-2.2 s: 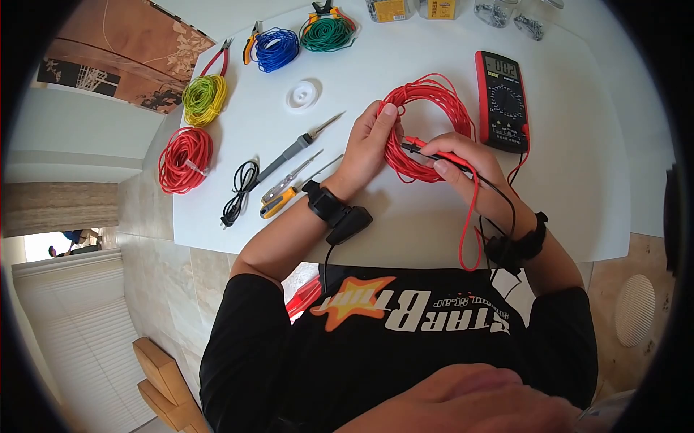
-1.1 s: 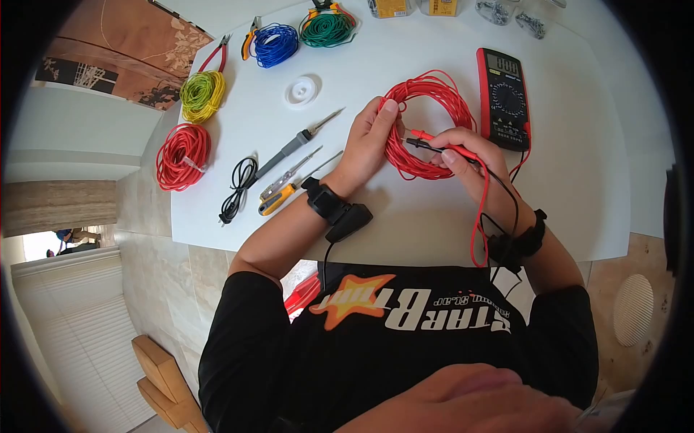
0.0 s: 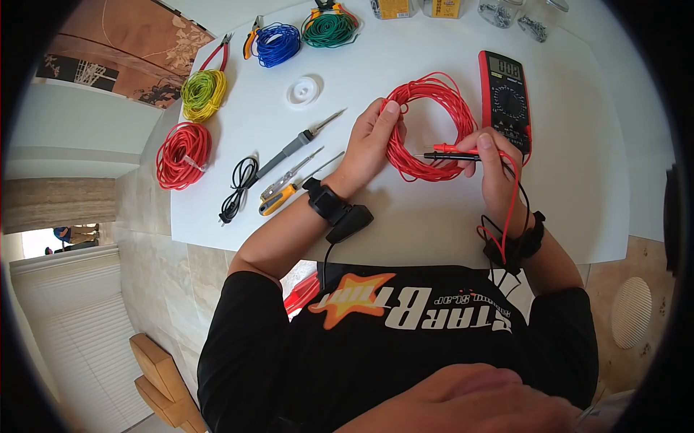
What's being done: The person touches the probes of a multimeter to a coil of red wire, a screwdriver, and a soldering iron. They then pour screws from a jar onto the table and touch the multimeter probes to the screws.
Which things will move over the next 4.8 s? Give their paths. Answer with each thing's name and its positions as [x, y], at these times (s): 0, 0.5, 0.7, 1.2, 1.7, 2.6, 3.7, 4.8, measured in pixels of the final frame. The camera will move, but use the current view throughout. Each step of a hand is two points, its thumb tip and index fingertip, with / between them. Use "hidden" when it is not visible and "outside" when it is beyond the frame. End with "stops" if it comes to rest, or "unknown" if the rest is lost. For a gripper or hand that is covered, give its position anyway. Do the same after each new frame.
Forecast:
red multimeter probe: [461, 149] [461, 154] [461, 154] [469, 153] [462, 154] [450, 156] stops
black multimeter probe: [453, 156] [452, 162] [452, 162] [463, 160] [456, 162] [441, 162] stops
right hand: [483, 133]/[461, 150] [480, 134]/[460, 153] [478, 134]/[459, 155] [497, 131]/[472, 151] [485, 131]/[464, 152] [462, 139]/[449, 157] [455, 145]/[446, 157] [456, 145]/[445, 156]

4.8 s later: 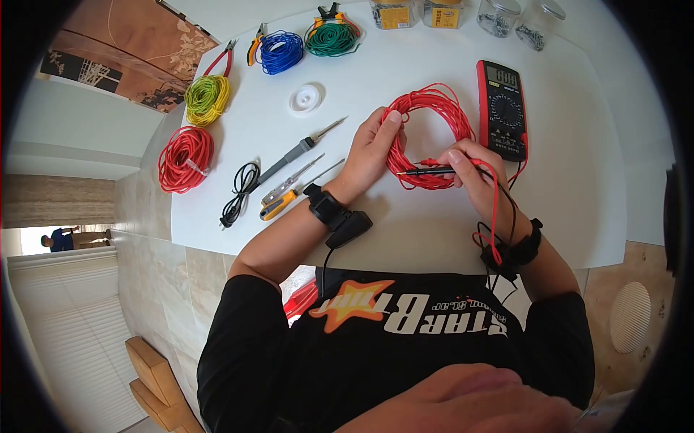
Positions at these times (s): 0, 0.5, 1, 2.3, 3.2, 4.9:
loose coil of thin red wire: [430, 137] [416, 123] [435, 117] [436, 114] [443, 132] [431, 131]
red multimeter probe: [445, 163] [448, 158] [460, 150] [455, 151] [448, 144] [448, 140]
black multimeter probe: [434, 171] [440, 166] [455, 156] [458, 157] [445, 149] [444, 146]
left hand: [393, 113]/[409, 124] [381, 111]/[398, 117] [428, 162]/[433, 136] [397, 139]/[380, 87] [398, 124]/[405, 101] [394, 124]/[400, 106]
right hand: [453, 152]/[443, 163] [466, 143]/[450, 159] [469, 137]/[441, 144] [448, 153]/[440, 149] [474, 161]/[451, 146] [467, 150]/[449, 137]

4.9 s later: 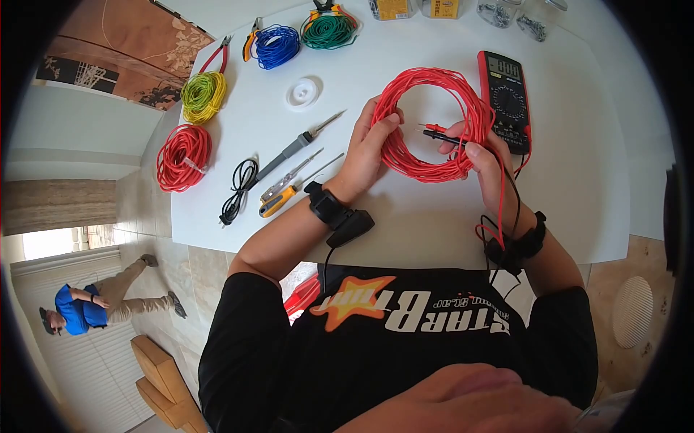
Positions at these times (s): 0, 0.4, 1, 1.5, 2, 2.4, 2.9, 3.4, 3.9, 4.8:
loose coil of thin red wire: [432, 124] [432, 124] [428, 122] [251, 86] [242, 106] stops
red multimeter probe: [449, 133] [449, 133] [439, 136] [446, 144] [438, 144] [441, 143] [438, 137] [436, 132] [436, 135] [433, 143]
black multimeter probe: [446, 139] [446, 139] [437, 142] [447, 151] [440, 149] [441, 149] [438, 142] [435, 135] [435, 140] [432, 150]
left hand: [393, 117]/[400, 98] [393, 117]/[400, 98] [389, 116]/[391, 102] [228, 104]/[230, 99] [224, 116]/[231, 114] [217, 105]/[221, 102] unknown
right hand: [469, 143]/[450, 130] [471, 143]/[450, 132] [471, 139]/[447, 132] [482, 132]/[445, 136] [464, 133]/[437, 139] [463, 130]/[437, 140] unknown

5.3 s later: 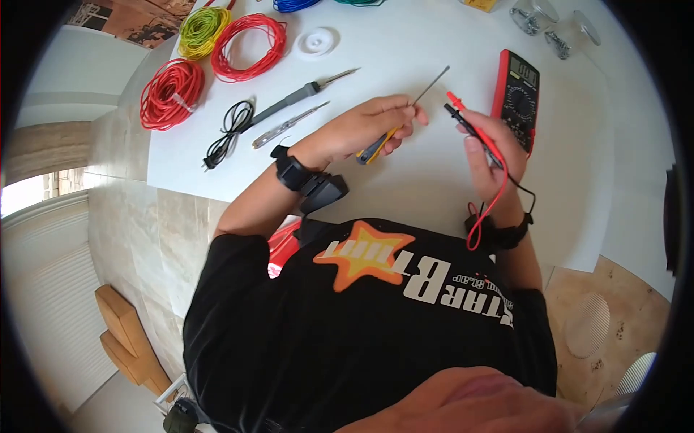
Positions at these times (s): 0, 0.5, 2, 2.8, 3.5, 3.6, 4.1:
red multimeter probe: [472, 121] [456, 129] [478, 111] [470, 113] [468, 124] stops
black multimeter probe: [468, 129] [454, 136] [476, 119] [467, 119] [464, 129] stops
yellow-handled screwdriver: [400, 120] [401, 131] [402, 128] [402, 131] [284, 76] [286, 82] [332, 78]
left hand: [412, 114]/[423, 130] [415, 125]/[423, 138] [413, 115]/[426, 130] [413, 119]/[424, 131] [286, 83]/[300, 72] [287, 86]/[298, 75] [304, 114]/[293, 95]
right hand: [470, 135]/[468, 113] [448, 137]/[447, 121] [475, 125]/[474, 108] [469, 124]/[467, 110] [465, 133]/[462, 119] stops

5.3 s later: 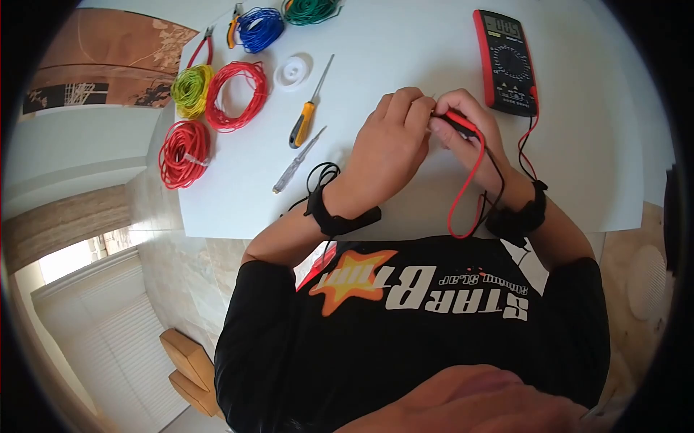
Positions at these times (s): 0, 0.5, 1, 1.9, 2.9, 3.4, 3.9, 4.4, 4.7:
red multimeter probe: [458, 119] [445, 107] [448, 109] [450, 108] [449, 107] [449, 107] [451, 107] [452, 105] [464, 94]
black multimeter probe: [452, 123] [397, 104] [382, 92] [398, 103] stops
left hand: [421, 137]/[429, 107] [400, 102]/[404, 81] [402, 100]/[405, 90] [417, 112]/[421, 105] stops
right hand: [433, 125]/[438, 117] [438, 121]/[441, 110] [448, 103]/[441, 113] [451, 101]/[444, 113] [451, 99]/[443, 112] [452, 98]/[444, 112] [452, 99]/[446, 112] [454, 97]/[445, 108] [469, 84]/[455, 95]

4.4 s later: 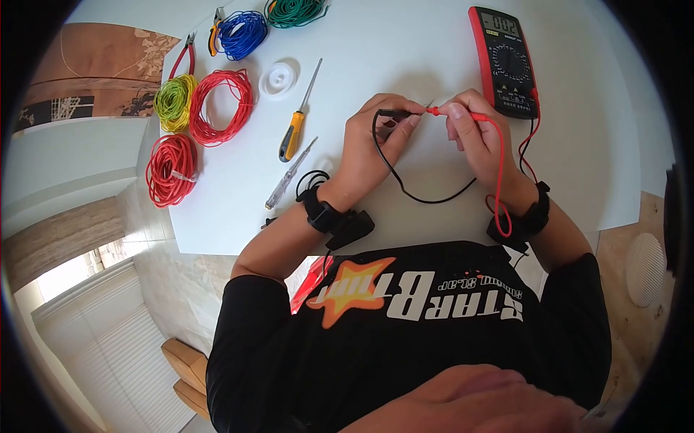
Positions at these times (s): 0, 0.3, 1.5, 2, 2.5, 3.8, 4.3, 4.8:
red multimeter probe: [453, 113] [466, 101] [461, 103] [461, 104] [461, 105] [456, 109] stops
right hand: [455, 105]/[445, 116] [472, 90]/[455, 102] [464, 93]/[456, 109] [466, 93]/[455, 109] [465, 93]/[455, 109] [459, 99]/[449, 114] stops

